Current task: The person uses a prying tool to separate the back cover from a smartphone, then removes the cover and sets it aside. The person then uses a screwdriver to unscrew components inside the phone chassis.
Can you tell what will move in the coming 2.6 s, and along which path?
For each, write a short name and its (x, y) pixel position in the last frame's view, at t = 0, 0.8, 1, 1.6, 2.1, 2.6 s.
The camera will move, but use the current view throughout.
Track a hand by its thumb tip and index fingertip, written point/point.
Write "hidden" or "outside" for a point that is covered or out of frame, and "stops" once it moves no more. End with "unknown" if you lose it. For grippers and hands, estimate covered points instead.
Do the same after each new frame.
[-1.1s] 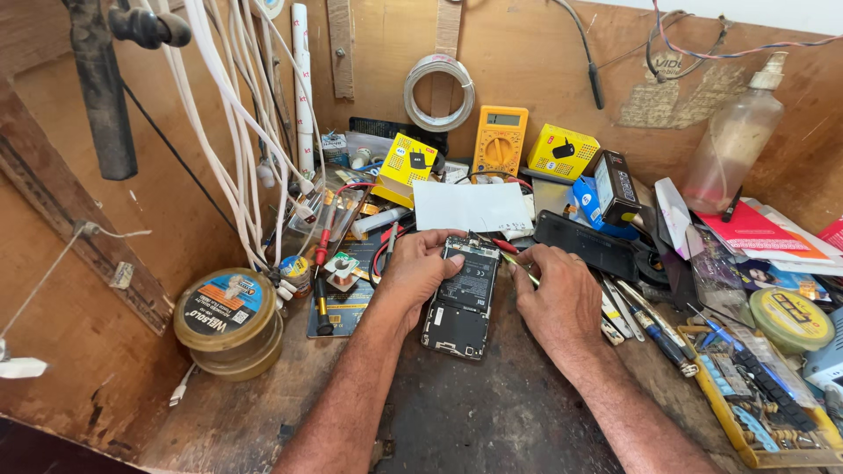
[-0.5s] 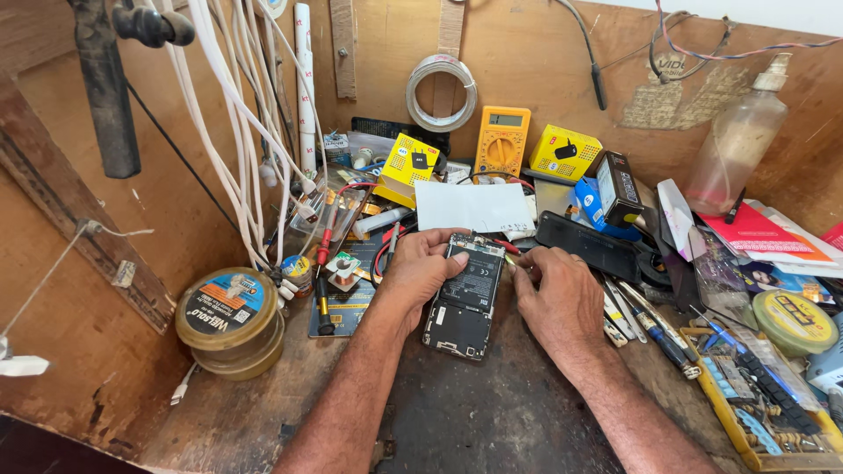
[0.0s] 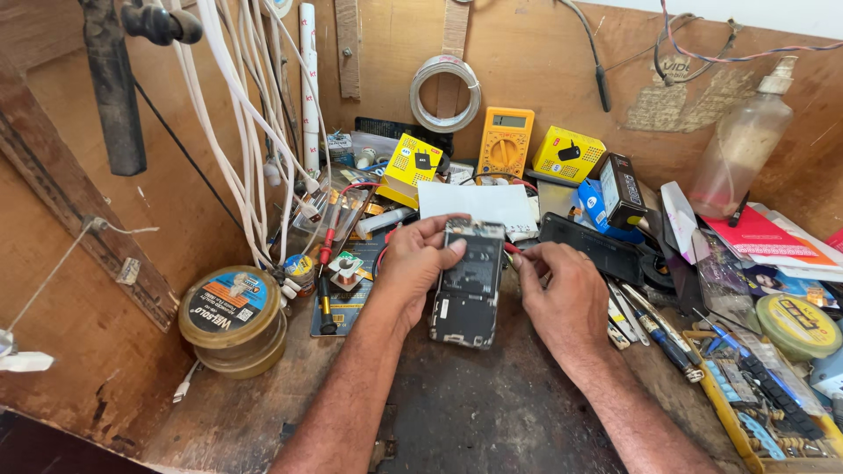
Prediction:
opened black smartphone: (468, 284) (505, 244) (457, 196) (414, 205) (417, 206) (441, 218)
thin metal screwdriver: hidden hidden hidden (526, 236) (518, 220) (510, 204)
left hand: (462, 246)/(469, 219) (483, 248)/(481, 233) (445, 213)/(447, 206) (423, 216)/(424, 199) (424, 219)/(426, 203) (438, 219)/(453, 210)
right hand: (519, 260)/(529, 263) (573, 220)/(564, 217) (557, 228)/(551, 214) (499, 273)/(504, 255) (507, 253)/(513, 249) (530, 213)/(533, 213)

